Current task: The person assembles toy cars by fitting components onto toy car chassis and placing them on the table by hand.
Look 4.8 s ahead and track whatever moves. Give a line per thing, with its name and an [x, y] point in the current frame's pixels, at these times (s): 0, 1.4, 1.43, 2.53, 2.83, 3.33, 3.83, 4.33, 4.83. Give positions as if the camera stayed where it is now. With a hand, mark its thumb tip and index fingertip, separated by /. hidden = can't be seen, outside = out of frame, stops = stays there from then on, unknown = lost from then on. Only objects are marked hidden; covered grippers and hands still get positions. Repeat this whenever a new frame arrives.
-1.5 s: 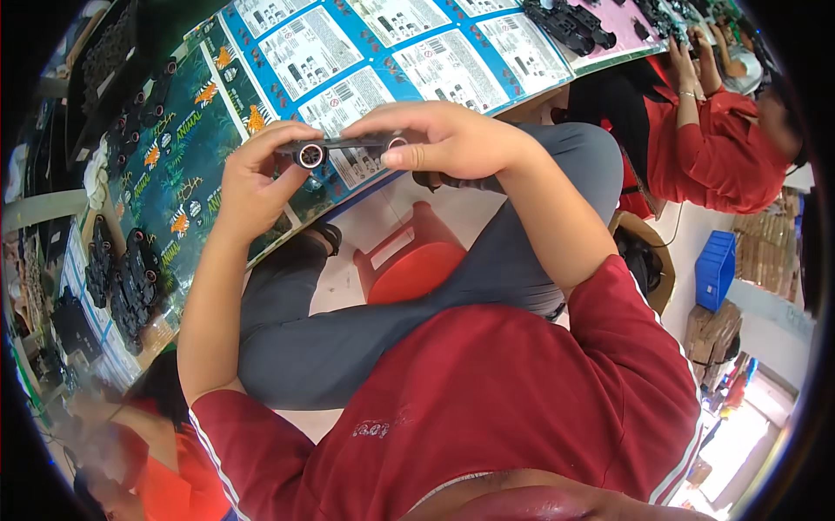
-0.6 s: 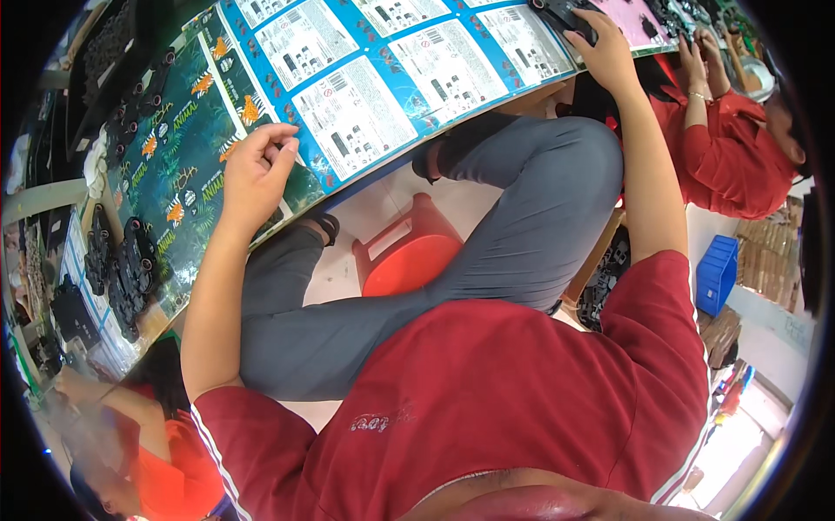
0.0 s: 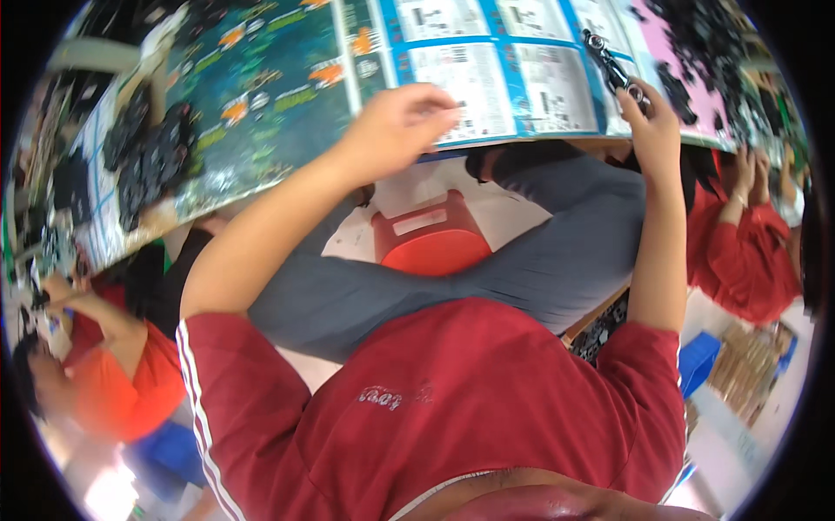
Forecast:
black toy car chassis: [613, 70] [114, 221] [116, 219] hidden hidden hidden hidden hidden hidden
black toy car chassis: hidden hidden hidden [486, 35] [483, 30] [519, 16] [692, 109] hidden hidden
left hand: [453, 113]/[455, 109] [105, 219]/[114, 218] [107, 218]/[116, 217] [142, 134]/[137, 125] [304, 85]/[303, 73] [342, 98]/[345, 86] [342, 96]/[347, 85] [344, 93]/[347, 84] [360, 103]/[362, 89]
right hand: [620, 93]/[627, 82] [291, 27]/outside [287, 24]/outside [503, 63]/[523, 36] [520, 46]/[523, 6] [526, 44]/[538, 35] [692, 114]/[702, 96] [684, 112]/[693, 97] [662, 103]/[676, 91]

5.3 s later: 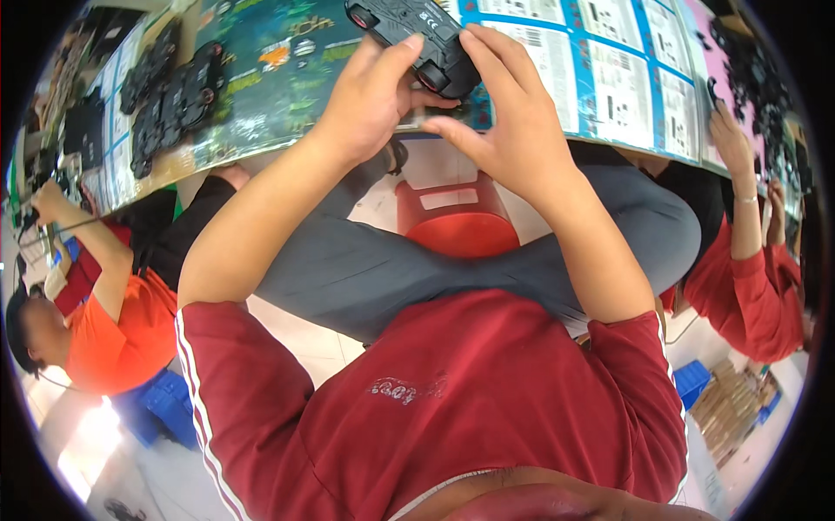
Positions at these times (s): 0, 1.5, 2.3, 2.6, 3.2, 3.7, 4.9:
black toy car chassis: hidden hidden outside outside [449, 74] [715, 117] hidden
black toy car chassis: hidden [710, 112] [710, 112] [710, 112] [710, 112] hidden [387, 55]
left hand: [414, 38]/[436, 29] [201, 15]/[186, 10] outside outside [406, 87]/[412, 37] [401, 81]/[411, 57] [333, 54]/[368, 41]
right hand: [441, 108]/[467, 64] [504, 75]/[515, 72] [491, 78]/[499, 72] [493, 83]/[499, 72] [474, 129]/[477, 73] [718, 139]/[731, 129] [472, 158]/[493, 128]

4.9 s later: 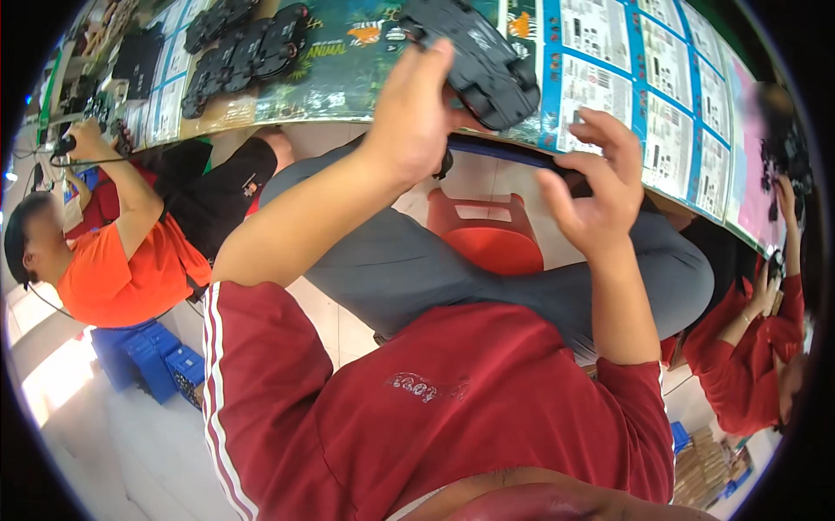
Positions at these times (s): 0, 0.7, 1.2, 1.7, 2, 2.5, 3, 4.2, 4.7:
black toy car chassis: [472, 59] [145, 97] [190, 76] [190, 76] [190, 76] hidden hidden hidden hidden
black toy car chassis: hidden hidden hidden hidden outside [536, 106] [629, 98] hidden hidden
black toy car chassis: hidden hidden hidden hidden hidden hidden hidden [732, 185] [698, 160]
left hand: [441, 40]/[470, 40] [140, 95]/[153, 94] [159, 83]/[157, 90] outside outside [519, 64]/[514, 98] [505, 75]/[506, 89] [491, 77]/[490, 74] [540, 125]/[536, 121]
right hand: [538, 169]/[565, 146] [601, 117]/[608, 119] [597, 117]/[603, 118] [604, 122]/[609, 123] [589, 122]/[595, 122] [554, 145]/[577, 91] [629, 130]/[652, 99] [729, 202]/[744, 195] [695, 185]/[717, 169]

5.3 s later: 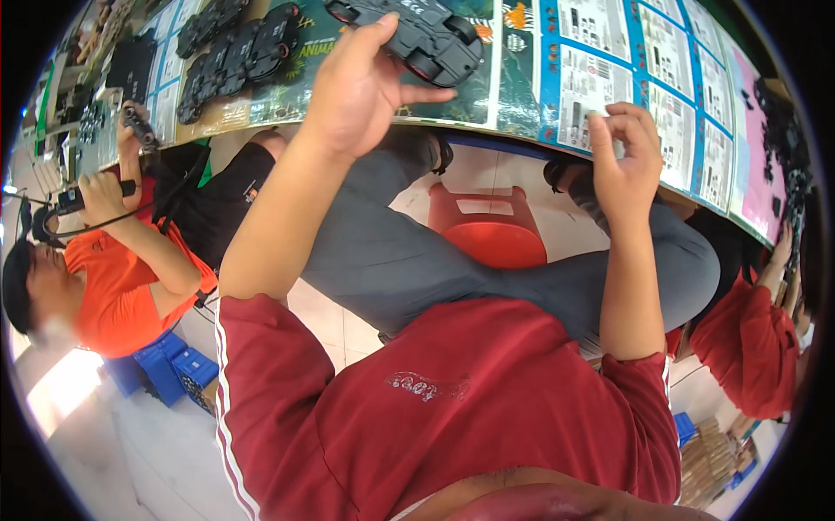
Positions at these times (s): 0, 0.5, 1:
black toy car chassis: [411, 29] [243, 86] [155, 116]
left hand: [385, 17]/[429, 11] [229, 92]/[253, 68] [146, 116]/[152, 113]
right hand: [593, 118]/[605, 130] [586, 113]/[594, 112] [581, 113]/[590, 114]

